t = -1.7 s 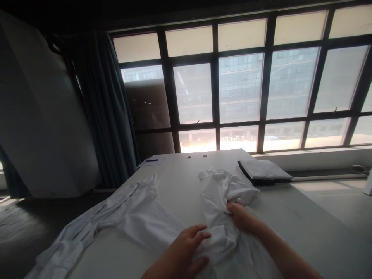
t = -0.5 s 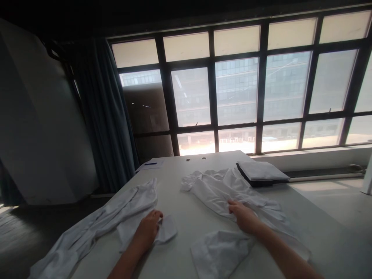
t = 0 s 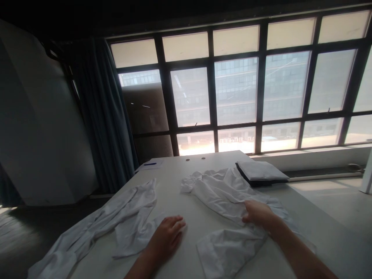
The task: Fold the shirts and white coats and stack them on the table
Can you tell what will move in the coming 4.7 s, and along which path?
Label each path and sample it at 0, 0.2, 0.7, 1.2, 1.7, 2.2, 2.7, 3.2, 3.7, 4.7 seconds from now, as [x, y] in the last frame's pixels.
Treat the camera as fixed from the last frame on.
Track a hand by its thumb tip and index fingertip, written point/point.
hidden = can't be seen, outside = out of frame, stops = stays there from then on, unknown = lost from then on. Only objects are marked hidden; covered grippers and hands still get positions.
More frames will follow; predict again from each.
white long-sleeved shirt: [235, 205] [236, 205] [224, 206] [221, 209] [212, 215] [211, 221] [215, 231] [219, 239] [223, 242] [222, 244]
left hand: [177, 230]/[184, 224] [180, 230]/[184, 227] [175, 231]/[181, 211] [181, 242]/[185, 241] outside/[207, 278] [184, 238]/[186, 221] [184, 229]/[182, 233] [189, 237]/[190, 233] [195, 254]/[190, 260] [186, 229]/[187, 216]
right hand: [246, 218]/[245, 210] [250, 198]/[251, 200] outside [224, 233]/[223, 217] [224, 224]/[219, 209] [225, 222]/[226, 222] [234, 216]/[236, 212] [243, 227]/[241, 218] [233, 189]/[230, 188] [209, 227]/[208, 217]

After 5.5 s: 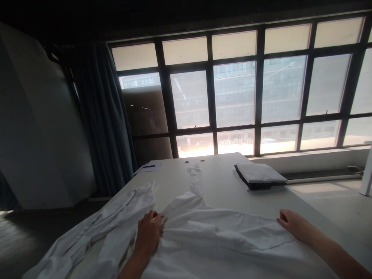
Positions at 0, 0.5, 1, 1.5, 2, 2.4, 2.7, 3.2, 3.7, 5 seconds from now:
white long-sleeved shirt: [224, 244] [227, 242] [226, 240] [221, 242] [222, 241] [219, 238] [218, 239] [225, 236] hidden [204, 222]
left hand: [156, 225]/[164, 217] [176, 238]/[180, 220] [181, 243]/[185, 224] [182, 244]/[184, 223] [183, 232]/[181, 222] [176, 229]/[174, 221] [175, 228]/[171, 216] [172, 227]/[175, 224] [159, 226]/[151, 216] [173, 230]/[171, 216]
right hand: [277, 218]/[283, 223] [272, 200]/[273, 204] [280, 192]/[282, 192] [246, 226]/[245, 215] [257, 215]/[259, 206] [254, 220]/[256, 210] [256, 220]/[261, 215] [273, 213]/[275, 207] unknown

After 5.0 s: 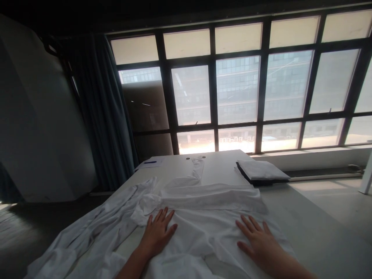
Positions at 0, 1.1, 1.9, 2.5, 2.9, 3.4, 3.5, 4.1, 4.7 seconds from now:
white long-sleeved shirt: [206, 217] [208, 208] [207, 204] [206, 207] [206, 203] [206, 202] [207, 202] [210, 216] [214, 222]
left hand: [176, 225]/[174, 211] [183, 226]/[183, 228] [185, 229]/[185, 214] [183, 224]/[185, 214] [186, 228]/[185, 214] [181, 226]/[179, 212] [183, 227]/[182, 215] [188, 234]/[183, 240] [191, 260]/[192, 232]
right hand: [241, 240]/[237, 222] [234, 227]/[234, 211] [226, 238]/[216, 234] [230, 229]/[221, 227] [238, 227]/[234, 221] [229, 218]/[225, 206] [229, 219]/[225, 207] [226, 227]/[226, 230] [225, 251]/[222, 236]

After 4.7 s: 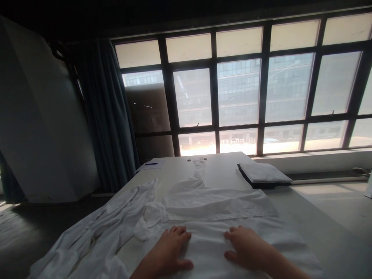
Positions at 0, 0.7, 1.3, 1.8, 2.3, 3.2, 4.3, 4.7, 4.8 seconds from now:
white long-sleeved shirt: [215, 225] [217, 225] [219, 223] [219, 221] [218, 220] [218, 220] [219, 222] [218, 236] [219, 237]
left hand: [191, 264]/[193, 235] [189, 244]/[191, 224] [188, 235]/[188, 218] [200, 247]/[200, 223] [193, 235]/[188, 216] [192, 235]/[188, 216] [179, 245]/[180, 224] [181, 247]/[183, 236] [195, 234]/[197, 226]
right hand: [226, 255]/[223, 239] [249, 238]/[243, 221] [257, 219]/[257, 209] [238, 245]/[230, 225] [258, 222]/[251, 210] [258, 223]/[258, 210] [264, 238]/[260, 220] [268, 252]/[268, 247] [247, 237]/[246, 234]

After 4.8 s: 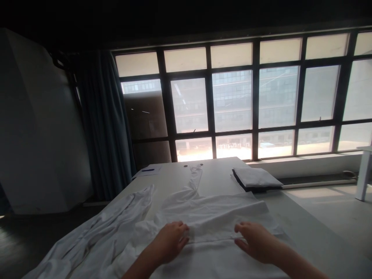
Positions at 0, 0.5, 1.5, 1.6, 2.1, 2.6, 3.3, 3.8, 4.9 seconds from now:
white long-sleeved shirt: [212, 240] [208, 238] [213, 246] [214, 246] [217, 247] [214, 246] [216, 248] [212, 248] [213, 244]
left hand: [188, 238]/[191, 231] [191, 217]/[187, 207] [190, 226]/[188, 212] [184, 225]/[182, 212] [179, 235]/[178, 221] [201, 224]/[199, 212] [182, 226]/[185, 221] [196, 240]/[195, 222] unknown
right hand: [238, 240]/[237, 237] [217, 222]/[217, 212] [231, 216]/[233, 205] [243, 212]/[245, 202] [260, 223]/[257, 214] [213, 220]/[213, 209] [251, 210]/[252, 202] [221, 230]/[221, 215] [246, 257]/[246, 235]

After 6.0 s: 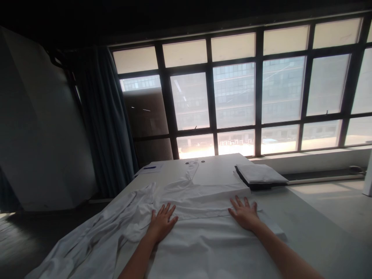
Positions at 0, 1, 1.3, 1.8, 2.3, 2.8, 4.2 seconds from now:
white long-sleeved shirt: [206, 223] [209, 225] [212, 233] [208, 234] [204, 230] [203, 223] [206, 224]
left hand: [177, 217]/[175, 206] [173, 224]/[171, 211] [180, 228]/[179, 220] [179, 223]/[176, 226] [182, 223]/[180, 211] [178, 211]/[174, 201] [181, 242]/[176, 224]
right hand: [229, 209]/[231, 199] [254, 220]/[250, 210] [255, 224]/[259, 225] [240, 225]/[241, 210] [221, 212]/[223, 201] [219, 201]/[219, 192] [231, 228]/[228, 211]

